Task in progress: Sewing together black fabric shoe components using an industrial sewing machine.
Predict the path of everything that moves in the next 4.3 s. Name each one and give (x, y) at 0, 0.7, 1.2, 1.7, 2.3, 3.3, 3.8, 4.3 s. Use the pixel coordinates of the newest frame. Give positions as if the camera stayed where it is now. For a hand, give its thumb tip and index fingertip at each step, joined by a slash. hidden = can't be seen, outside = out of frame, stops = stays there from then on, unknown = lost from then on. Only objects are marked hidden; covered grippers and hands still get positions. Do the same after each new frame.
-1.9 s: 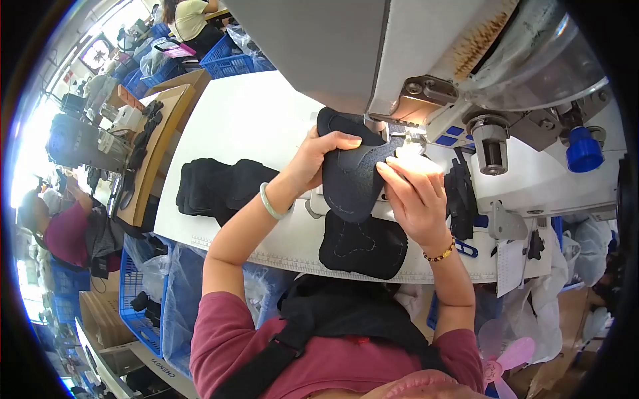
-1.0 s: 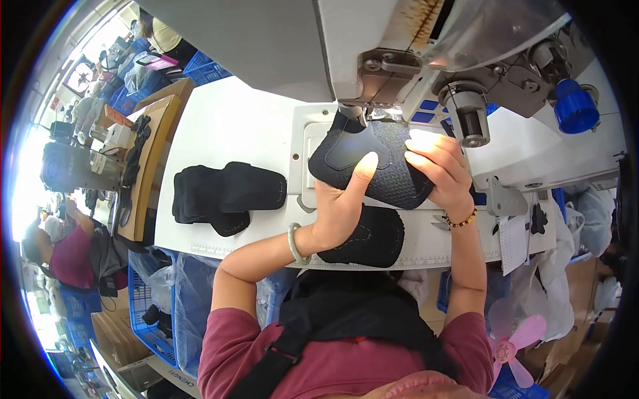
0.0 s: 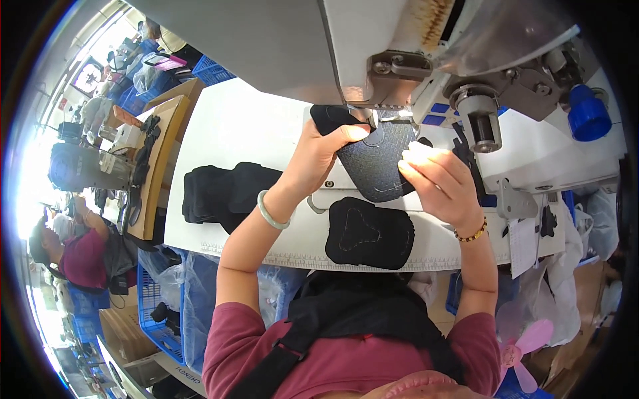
black fabric shoe panel with patch: (371, 153) (372, 141) (369, 143) (359, 142) (363, 142) (361, 145) (350, 135) (264, 193)
small black three-lobed patch: hidden hidden hidden hidden hidden (424, 165) (418, 157) (398, 200)
left hand: (359, 127)/(363, 123) (352, 119)/(361, 113) (354, 121)/(360, 118) (313, 93)/(350, 106) (350, 121)/(359, 127) (366, 145)/(364, 144) (329, 125)/(333, 114) (285, 199)/(277, 184)
right hand: (410, 176)/(405, 166) (407, 170)/(398, 159) (405, 169)/(399, 157) (407, 162)/(401, 154) (426, 157)/(415, 145) (447, 125)/(451, 107) (421, 169)/(426, 159) (409, 213)/(412, 208)

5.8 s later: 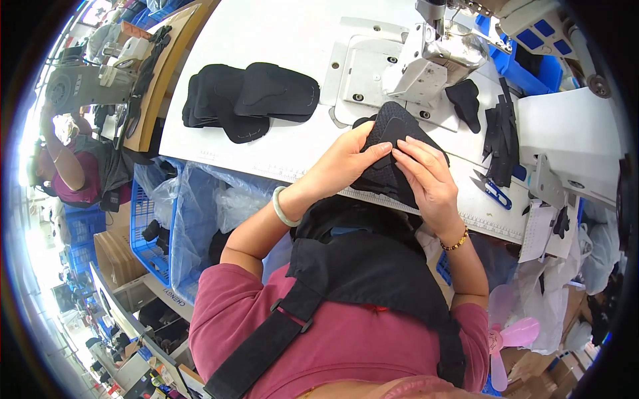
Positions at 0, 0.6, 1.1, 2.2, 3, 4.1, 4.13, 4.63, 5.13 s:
black fabric shoe panel: (401, 146) (420, 108) (430, 58) (416, 55) (412, 56) (427, 55) (429, 54) (434, 55) (429, 51)
small black three-lobed patch: (395, 142) (401, 104) (407, 51) (400, 40) (406, 45) (429, 57) (431, 57) stops
left hand: (387, 147)/(394, 133) (389, 105)/(398, 87) (389, 38)/(401, 30) (404, 29)/(415, 29) (406, 45)/(409, 42) (409, 78)/(433, 68) (412, 79)/(436, 69) (415, 82)/(437, 73) (405, 61)/(426, 51)
right hand: (401, 168)/(398, 149) (435, 158)/(427, 129) (441, 100)/(431, 62) (449, 89)/(429, 52) (474, 68)/(480, 57) (469, 92)/(471, 84) (472, 94)/(475, 83) (471, 96)/(464, 80) (462, 89)/(456, 70)

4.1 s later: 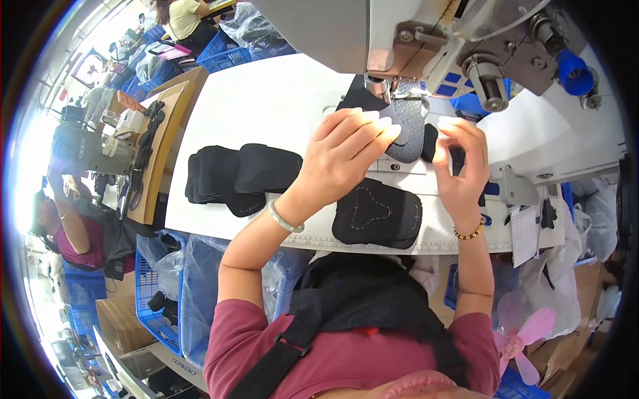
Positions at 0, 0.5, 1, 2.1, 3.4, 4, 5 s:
black fabric shoe panel: (384, 120) (389, 118) (385, 116) (388, 112) (365, 121) (365, 124) (375, 111)
small black three-lobed patch: (384, 125) (390, 125) (387, 124) hidden (363, 129) hidden hidden
left hand: (375, 143)/(392, 131) (378, 145)/(394, 134) (368, 129)/(383, 117) (362, 122)/(376, 110) (335, 126)/(375, 109) (364, 149)/(388, 120) (355, 122)/(374, 111)
right hand: (427, 140)/(427, 131) (427, 142)/(417, 131) (418, 139)/(409, 126) (398, 140)/(400, 126) (417, 126)/(418, 115) (403, 159)/(408, 151) (408, 144)/(397, 132)

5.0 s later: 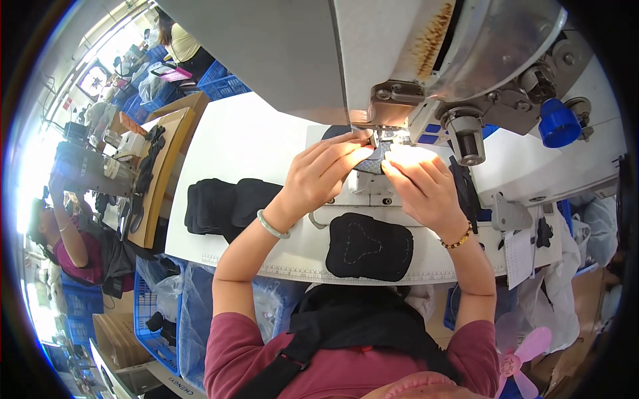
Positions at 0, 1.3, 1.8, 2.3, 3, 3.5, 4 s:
black fabric shoe panel: (363, 150) (350, 160) (353, 174) (369, 176) (384, 174) (371, 168) (369, 159)
small black three-lobed patch: hidden (345, 147) (352, 163) (355, 164) (363, 163) (353, 148) (350, 140)
left hand: (345, 160)/(362, 150) (344, 133)/(360, 129) (348, 152)/(354, 138) (364, 166)/(369, 162) (382, 171)/(383, 168) (357, 144)/(362, 141) (352, 133)/(362, 136)
right hand: (397, 181)/(385, 170) (377, 181)/(367, 165) (386, 189)/(377, 175) (406, 192)/(401, 182) (420, 175)/(419, 164) (411, 187)/(404, 176) (407, 178)/(401, 165)

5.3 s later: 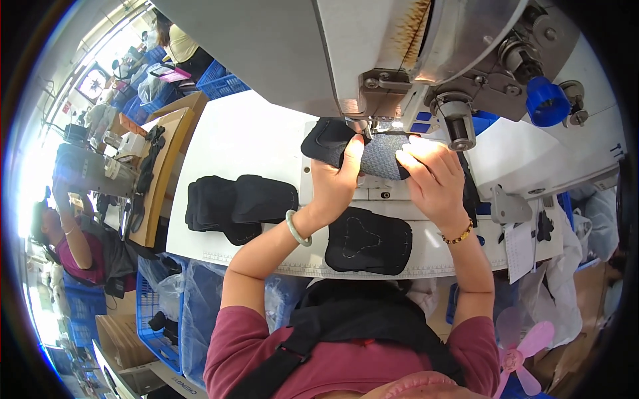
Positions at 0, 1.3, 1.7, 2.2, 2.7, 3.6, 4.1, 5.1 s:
black fabric shoe panel: (365, 152) (357, 154) (358, 147) (273, 201) (261, 199) stops
small black three-lobed patch: (337, 141) (343, 147) (343, 141) (288, 173) (251, 197) stops
black fabric shoe panel: (369, 241) (369, 241) (369, 241) (369, 241) (363, 233) (365, 216) (370, 193) (361, 148)
small black three-lobed patch: hidden (418, 173) (413, 169) (370, 236) (363, 250) (360, 216) (353, 193) (343, 139)
left hand: (354, 138)/(360, 145) (351, 152)/(357, 152) (332, 134)/(335, 125) (281, 204)/(269, 181) (355, 240)/(349, 217) (361, 216)/(362, 210) (344, 192)/(350, 184) (339, 127)/(345, 125)
right hand: (408, 165)/(401, 156) (453, 132)/(454, 118) (414, 176)/(420, 168) (384, 247)/(383, 236) (379, 250)/(373, 237) (375, 232)/(370, 218) (397, 221)/(381, 202) (387, 172)/(371, 143)

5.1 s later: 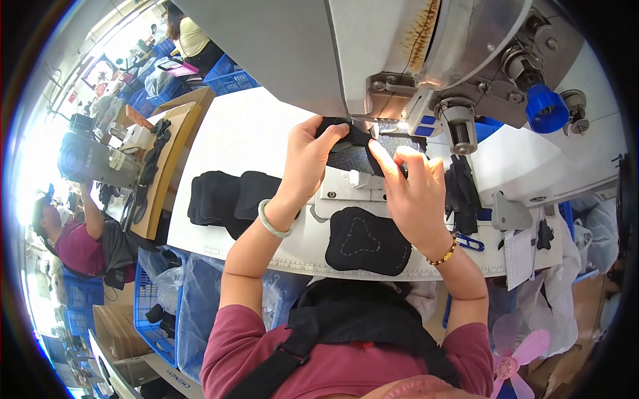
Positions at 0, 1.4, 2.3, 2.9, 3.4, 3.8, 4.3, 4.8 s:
small black three-lobed patch: (346, 140) (349, 151) (369, 160) (375, 156) (366, 150) hidden hidden hidden
left hand: (343, 128)/(349, 126) (359, 145)/(362, 139) (364, 176)/(378, 160) (361, 171)/(379, 160) (354, 150)/(365, 142) (352, 152)/(362, 142) (355, 161)/(366, 146) (356, 162)/(368, 148)
right hand: (389, 174)/(374, 145) (424, 152)/(428, 144) (403, 176)/(402, 173) (413, 173)/(406, 164) (396, 173)/(389, 163) (384, 169)/(387, 158) (390, 168)/(388, 155) (398, 161)/(396, 147)

